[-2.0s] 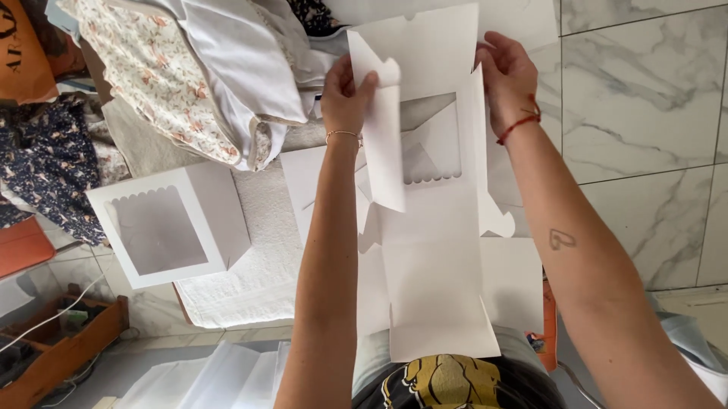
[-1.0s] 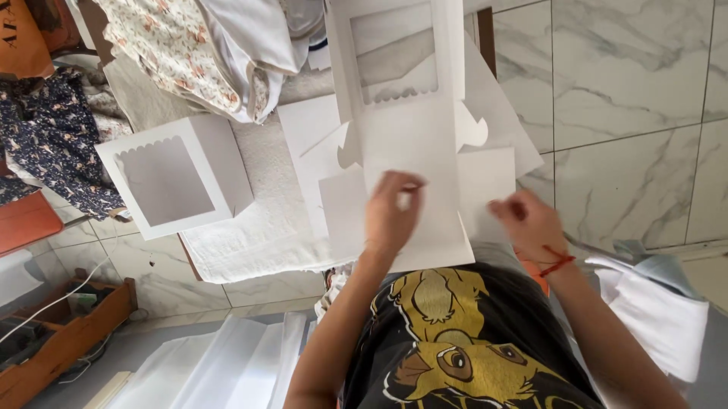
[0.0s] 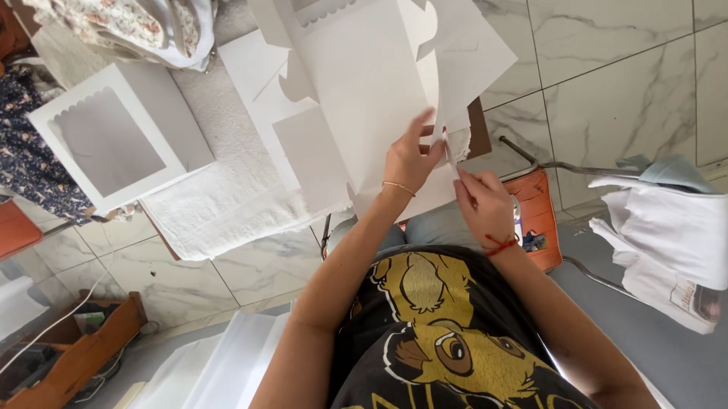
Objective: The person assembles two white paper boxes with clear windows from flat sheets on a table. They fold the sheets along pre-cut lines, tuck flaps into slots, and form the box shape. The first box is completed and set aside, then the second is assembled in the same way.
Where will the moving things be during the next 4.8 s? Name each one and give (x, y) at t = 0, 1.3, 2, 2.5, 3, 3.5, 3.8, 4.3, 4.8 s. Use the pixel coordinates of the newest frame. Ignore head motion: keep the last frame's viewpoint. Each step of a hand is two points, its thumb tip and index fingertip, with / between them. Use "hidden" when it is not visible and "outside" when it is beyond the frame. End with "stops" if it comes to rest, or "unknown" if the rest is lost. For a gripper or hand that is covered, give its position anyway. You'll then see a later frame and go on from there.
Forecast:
white paper box with scalloped window: (364, 102) (357, 104) (369, 93) (366, 77) (352, 45) (355, 51) (364, 61) (371, 73) (400, 132)
left hand: (440, 146)/(426, 111) (305, 176)/(321, 172) (365, 156)/(359, 151) (347, 162)/(342, 160) (448, 66)/(417, 65) (422, 109)/(424, 106) (418, 108)/(421, 104) (420, 103)/(422, 98) (421, 96)/(423, 88)
right hand: (458, 182)/(458, 170) (343, 220)/(330, 209) (357, 209)/(344, 198) (331, 201)/(338, 193) outside (408, 38)/(406, 15) (418, 27)/(427, 18) (400, 73)/(417, 51) (416, 75)/(413, 70)

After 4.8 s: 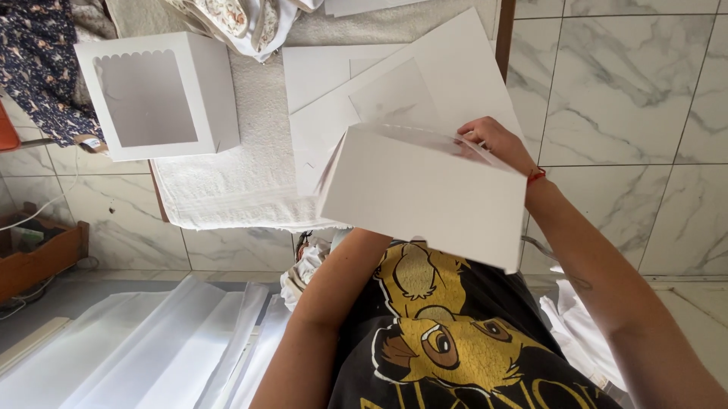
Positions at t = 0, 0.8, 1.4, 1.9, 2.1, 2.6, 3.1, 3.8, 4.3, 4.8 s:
white paper box with scalloped window: (427, 187) (425, 147) (421, 149) (427, 135) (421, 143) (365, 173) (385, 172) (405, 143) (406, 146) (383, 135)
left hand: (454, 163)/(457, 154) (339, 187)/(334, 159) (343, 194)/(355, 176) (346, 184)/(355, 177) (354, 187)/(349, 181) (305, 134)/(305, 129) (336, 146)/(334, 164) (339, 141)/(316, 156) (500, 159)/(478, 130) (467, 146)/(479, 127)
right hand: (457, 147)/(455, 140) (361, 155)/(341, 158) (357, 111)/(363, 132) (354, 158)/(349, 159) (338, 169)/(339, 171) (319, 111)/(325, 136) (364, 128)/(361, 146) (458, 192)/(482, 82) (523, 98)/(519, 107) (498, 113)/(499, 129)

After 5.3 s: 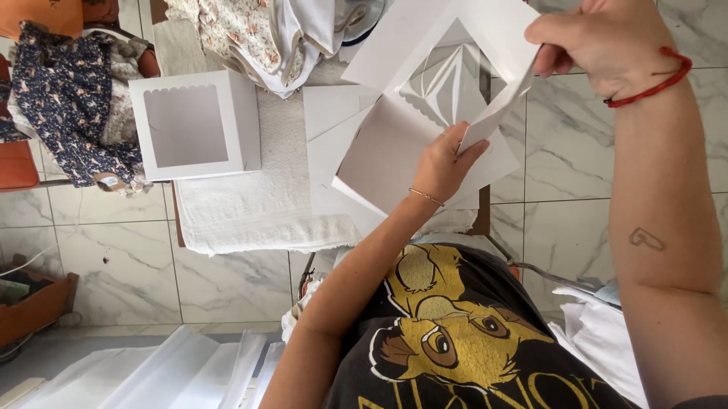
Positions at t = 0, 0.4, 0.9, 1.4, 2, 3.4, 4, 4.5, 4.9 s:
white paper box with scalloped window: (421, 125) (411, 124) (404, 126) (431, 126) (437, 120) (426, 154) (425, 144) (426, 142) (412, 150)
left hand: (482, 144)/(467, 144) (476, 137)/(474, 151) (478, 137)/(463, 154) (466, 167)/(451, 152) (363, 137)/(368, 142) (367, 180)/(362, 183) (395, 172)/(377, 139) (434, 138)/(424, 101) (382, 189)/(361, 170)
right hand: (538, 40)/(537, 58) (488, 116)/(478, 99) (506, 107)/(502, 131) (478, 132)/(504, 41) (524, 122)/(513, 29) (462, 214)/(469, 187) (455, 175)/(467, 144) (433, 125)/(433, 98) (462, 159)/(463, 147)

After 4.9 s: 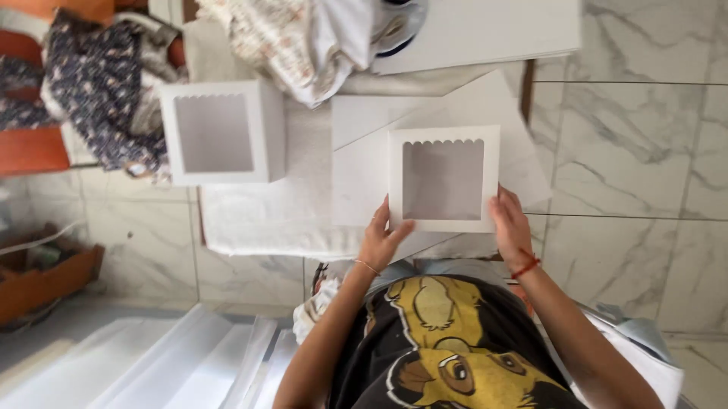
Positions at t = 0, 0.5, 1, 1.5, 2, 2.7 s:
white paper box with scalloped window: (444, 180) (194, 131) stops
flat white pre-cut box sheet: (478, 111) (478, 111) (478, 111) (453, 171) (469, 154) (486, 129)
left hand: (409, 217)/(388, 192) (145, 169)/(138, 167) (374, 233)/(376, 213) (422, 266)/(409, 201) (410, 195)/(423, 185) (434, 159)/(423, 132)
right hand: (496, 195)/(498, 180) (252, 180)/(255, 142) (498, 173)/(535, 152) (554, 190)/(569, 178) (649, 165)/(602, 156) (570, 177)/(573, 176)

